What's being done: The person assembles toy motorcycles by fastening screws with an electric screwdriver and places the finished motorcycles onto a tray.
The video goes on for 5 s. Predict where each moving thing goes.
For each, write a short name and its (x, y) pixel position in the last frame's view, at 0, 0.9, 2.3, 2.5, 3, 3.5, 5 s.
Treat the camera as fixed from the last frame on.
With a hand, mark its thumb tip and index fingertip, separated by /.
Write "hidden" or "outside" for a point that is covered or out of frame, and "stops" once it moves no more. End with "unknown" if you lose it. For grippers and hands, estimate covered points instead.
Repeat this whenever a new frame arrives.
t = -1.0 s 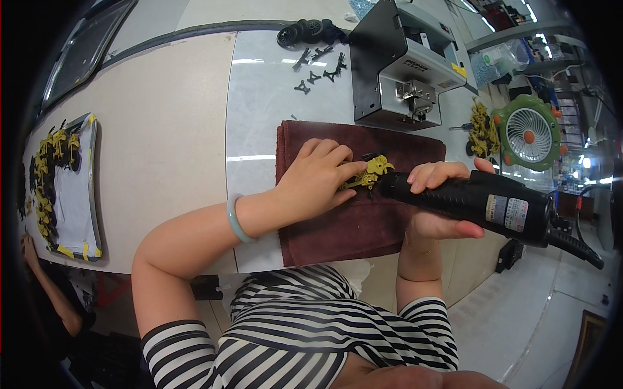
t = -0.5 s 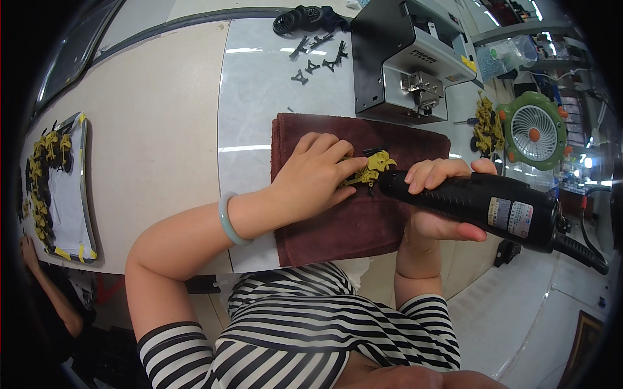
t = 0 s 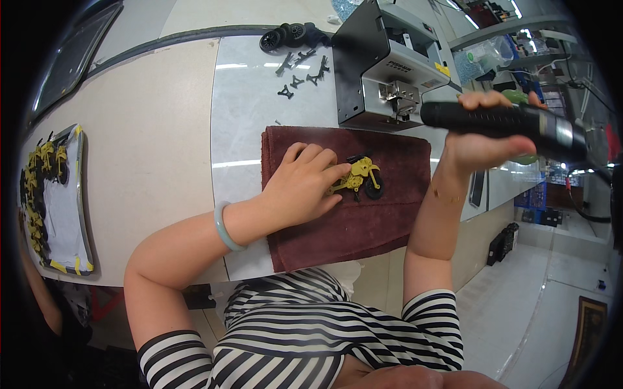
black electric screwdriver: (501, 124) (423, 204) (425, 153) (418, 140) (446, 170) (459, 127) (450, 128)
yellow toy motorcycle: (357, 176) (359, 172) (353, 178) (350, 177) (352, 179) (348, 172) (56, 166)
left hand: (332, 198)/(348, 168) (327, 202)/(346, 170) (333, 214)/(339, 193) (330, 213)/(342, 190) (332, 214)/(337, 194) (322, 199)/(348, 160) unknown
right hand: (537, 163)/(528, 92) (425, 265)/(420, 154) (459, 210)/(425, 94) (441, 180)/(401, 88) (479, 233)/(449, 98) (478, 141)/(461, 101) (469, 132)/(456, 109)

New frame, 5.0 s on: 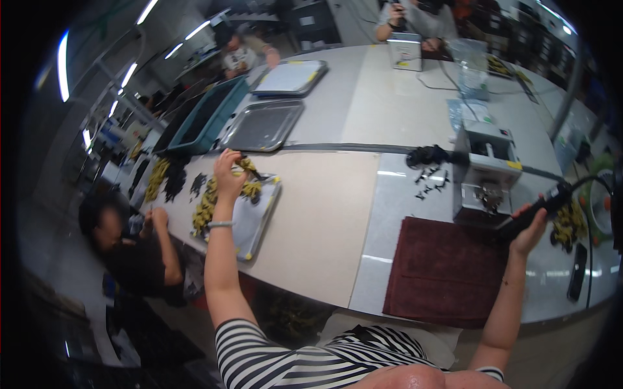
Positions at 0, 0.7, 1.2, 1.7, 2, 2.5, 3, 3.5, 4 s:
black electric screwdriver: (533, 212) (534, 207) (529, 168) (524, 212) (536, 175) (522, 178) (509, 209) (505, 209) (530, 170)
yellow toy motorcycle: (246, 167) (460, 254) stops
left hand: (244, 170)/(240, 157) (454, 261)/(454, 245) stops
right hand: (545, 210)/(539, 194) (520, 207)/(530, 191) (543, 180)/(528, 132) (526, 228)/(532, 179) (547, 183)/(547, 143) (531, 186)/(525, 149) (507, 226)/(506, 185) (504, 227)/(498, 190) (541, 176)/(538, 136)

